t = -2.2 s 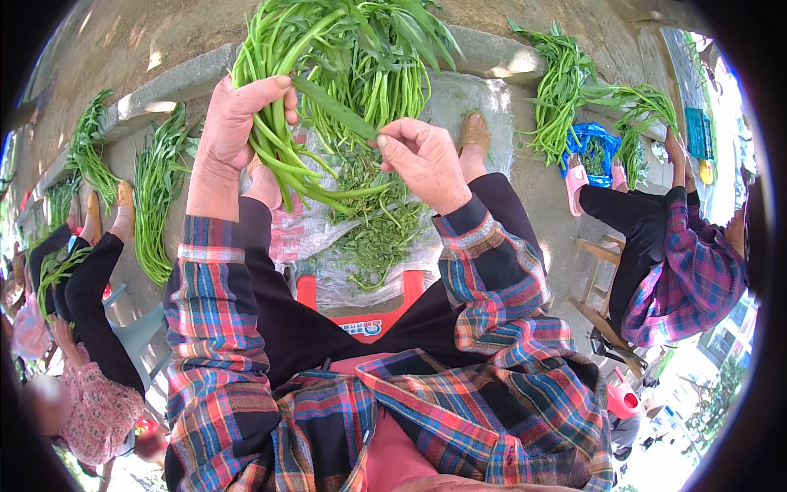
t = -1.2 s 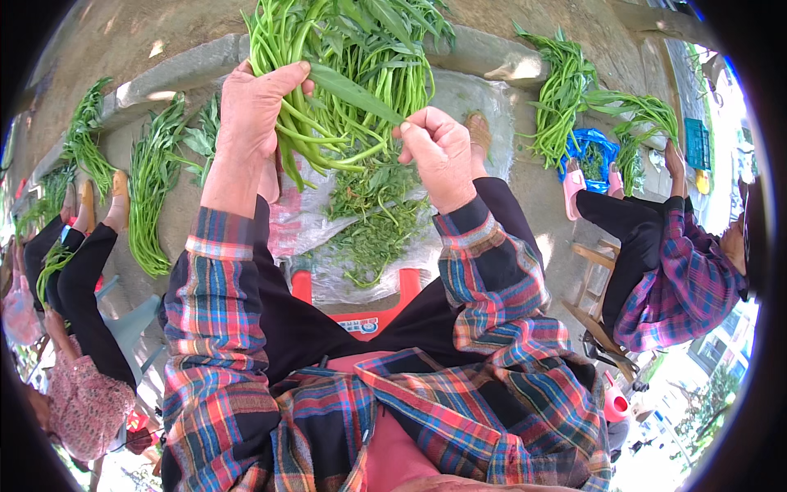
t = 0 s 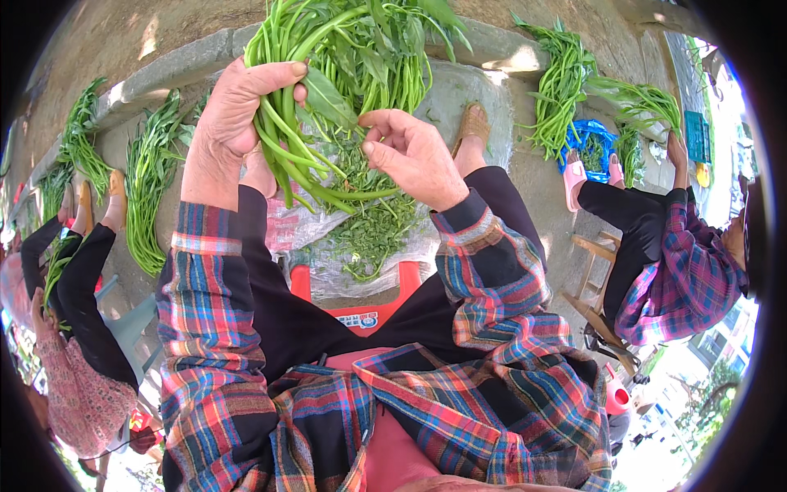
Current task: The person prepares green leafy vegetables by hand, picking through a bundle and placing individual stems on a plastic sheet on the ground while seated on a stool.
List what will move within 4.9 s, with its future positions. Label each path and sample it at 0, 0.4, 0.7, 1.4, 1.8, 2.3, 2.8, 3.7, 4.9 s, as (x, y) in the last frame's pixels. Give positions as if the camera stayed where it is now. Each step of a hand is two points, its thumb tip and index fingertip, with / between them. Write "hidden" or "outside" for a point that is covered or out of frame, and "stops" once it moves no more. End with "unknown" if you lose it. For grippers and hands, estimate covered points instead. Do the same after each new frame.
bundle of water spinach: (285, 42) (287, 42) (285, 42) (278, 41) (269, 40) (251, 38) (281, 45) (289, 47) (278, 36)
left hand: (297, 66)/(303, 61) (298, 67)/(304, 62) (296, 64)/(305, 62) (290, 60)/(299, 58) (283, 52)/(286, 48) (260, 54)/(265, 49) (292, 66)/(301, 60) (303, 68)/(308, 65) (285, 58)/(299, 56)
right hand: (366, 149)/(362, 126) (364, 145)/(359, 128) (361, 147)/(357, 128) (362, 145)/(360, 140) (378, 132)/(374, 127) (376, 168)/(373, 163) (366, 146)/(365, 131) (364, 151)/(362, 147) (388, 138)/(382, 128)

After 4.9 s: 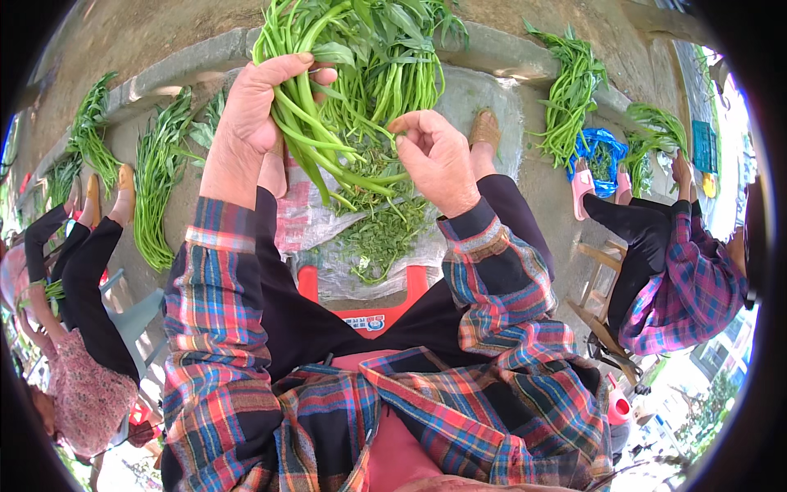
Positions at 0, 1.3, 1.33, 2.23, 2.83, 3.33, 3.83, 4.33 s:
bundle of water spinach: (295, 37) (365, 63) (362, 63) (353, 66) (401, 64) (415, 57) (413, 55) (426, 48)
left hand: (302, 59)/(315, 58) (373, 95)/(377, 86) (372, 93)/(377, 86) (381, 88)/(367, 80) (395, 90)/(413, 74) (403, 97)/(403, 85) (383, 93)/(383, 71) (406, 121)/(406, 114)
right hand: (401, 142)/(396, 132) (405, 134)/(408, 138) (407, 132)/(410, 137) (382, 159)/(398, 100) (413, 138)/(413, 98) (434, 137)/(426, 111) (437, 137)/(427, 111) (459, 135)/(440, 101)

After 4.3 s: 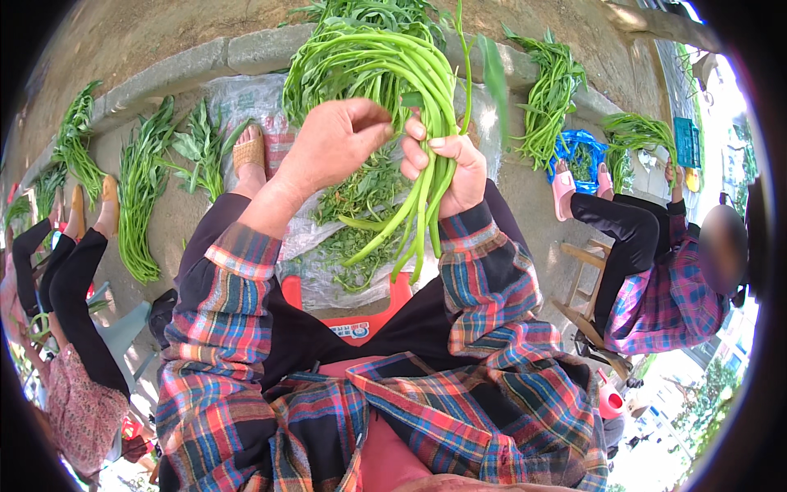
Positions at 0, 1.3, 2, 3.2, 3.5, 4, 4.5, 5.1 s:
bundle of water spinach: (406, 59) (390, 68) (413, 54) (394, 66) (403, 57) stops
left hand: (386, 131)/(386, 124) (347, 107)/(353, 100) (358, 130)/(362, 119) (348, 97)/(352, 93) (374, 136)/(365, 136) (365, 130)/(370, 118) (376, 98)/(377, 92) (351, 111)/(348, 116)
right hand: (439, 144)/(420, 111) (420, 149)/(399, 118) (448, 142)/(416, 95) (425, 153)/(398, 109) (440, 145)/(410, 99) (438, 146)/(408, 101) (433, 149)/(403, 103) (426, 151)/(403, 107)

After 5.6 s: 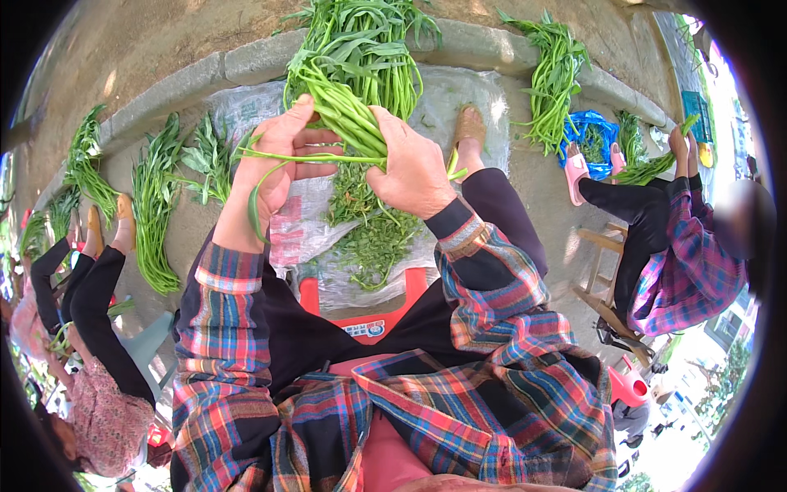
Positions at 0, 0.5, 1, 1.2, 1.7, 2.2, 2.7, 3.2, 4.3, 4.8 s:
bundle of water spinach: (338, 105) (347, 101) (318, 112) (308, 102) (325, 62) (324, 66) (305, 57) (285, 59) (310, 77) (307, 79)
left hand: (309, 100)/(330, 113) (371, 162)/(380, 152) (340, 121)/(343, 118) (319, 108)/(326, 111) (304, 101)/(321, 108) (298, 105)/(320, 109) (290, 93)/(318, 83) (281, 89)/(300, 90) (318, 105)/(329, 101) (314, 104)/(328, 97)
right hand: (376, 165)/(378, 109) (383, 158)/(387, 105) (346, 188)/(349, 128) (336, 186)/(339, 122) (379, 143)/(381, 110) (376, 139)/(372, 130) (370, 143)/(362, 140) (372, 141)/(366, 123) (368, 146)/(365, 144) (388, 125)/(378, 133)

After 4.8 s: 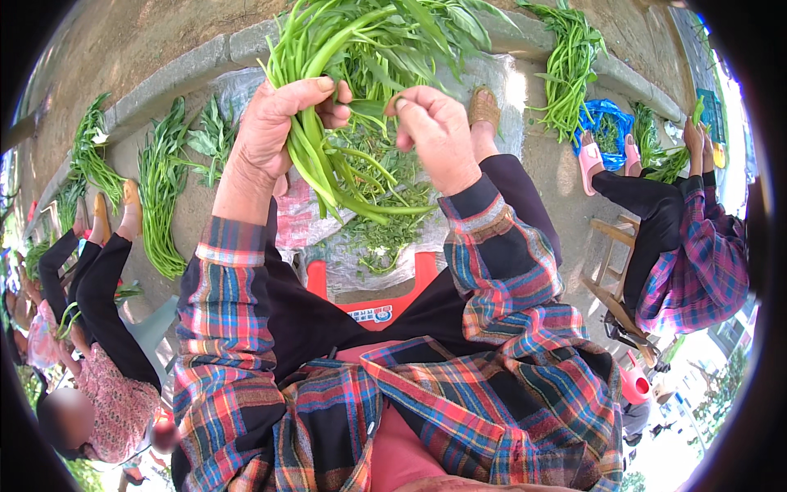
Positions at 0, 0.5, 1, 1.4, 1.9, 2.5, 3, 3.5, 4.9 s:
bundle of water spinach: (312, 55) (311, 54) (324, 49) (330, 46) (343, 35) (301, 41) (323, 46) stops
left hand: (320, 82)/(335, 75) (322, 85)/(336, 76) (333, 88)/(344, 75) (340, 97)/(351, 81) (332, 87)/(345, 71) (313, 74)/(332, 65) (337, 80)/(349, 74) (339, 80)/(352, 75) (334, 83)/(347, 70)
right hand: (400, 105)/(389, 112) (385, 135)/(380, 121) (380, 122)/(375, 119) (377, 129)/(379, 132) (413, 102)/(408, 109) (387, 125)/(380, 106) (379, 124)/(380, 114) (377, 126)/(382, 124) (373, 126)/(375, 107)

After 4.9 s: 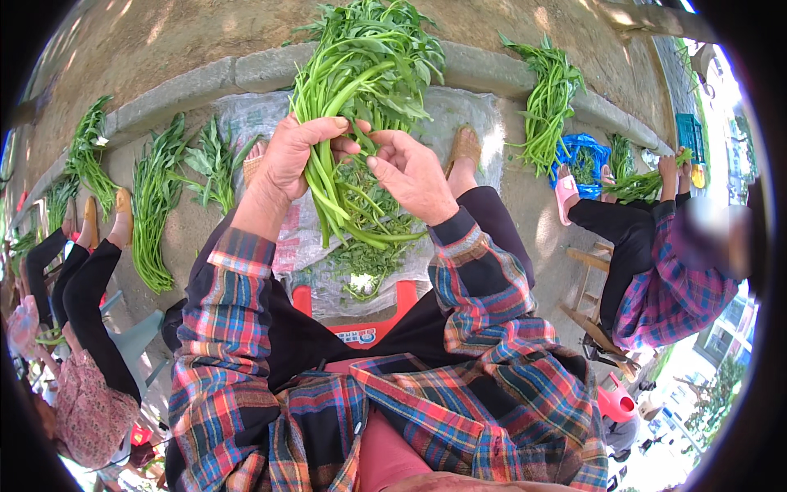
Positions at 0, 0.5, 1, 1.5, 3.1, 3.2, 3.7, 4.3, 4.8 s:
bundle of water spinach: (330, 89) (335, 90) (333, 93) (326, 87) (393, 74) (394, 75) (399, 78) (408, 76) (409, 77)
left hand: (340, 121)/(351, 110) (339, 125)/(356, 114) (340, 126)/(363, 113) (341, 110)/(342, 97) (392, 144)/(397, 134) (391, 144)/(397, 137) (365, 133)/(359, 138) (380, 164)/(374, 149) (376, 139)/(377, 131)
right hand: (369, 161)/(371, 144) (376, 157)/(380, 160) (391, 150)/(388, 148) (384, 157)/(388, 134) (432, 155)/(414, 130) (433, 156)/(414, 130) (431, 158)/(411, 131) (440, 158)/(419, 129) (427, 159)/(414, 130)

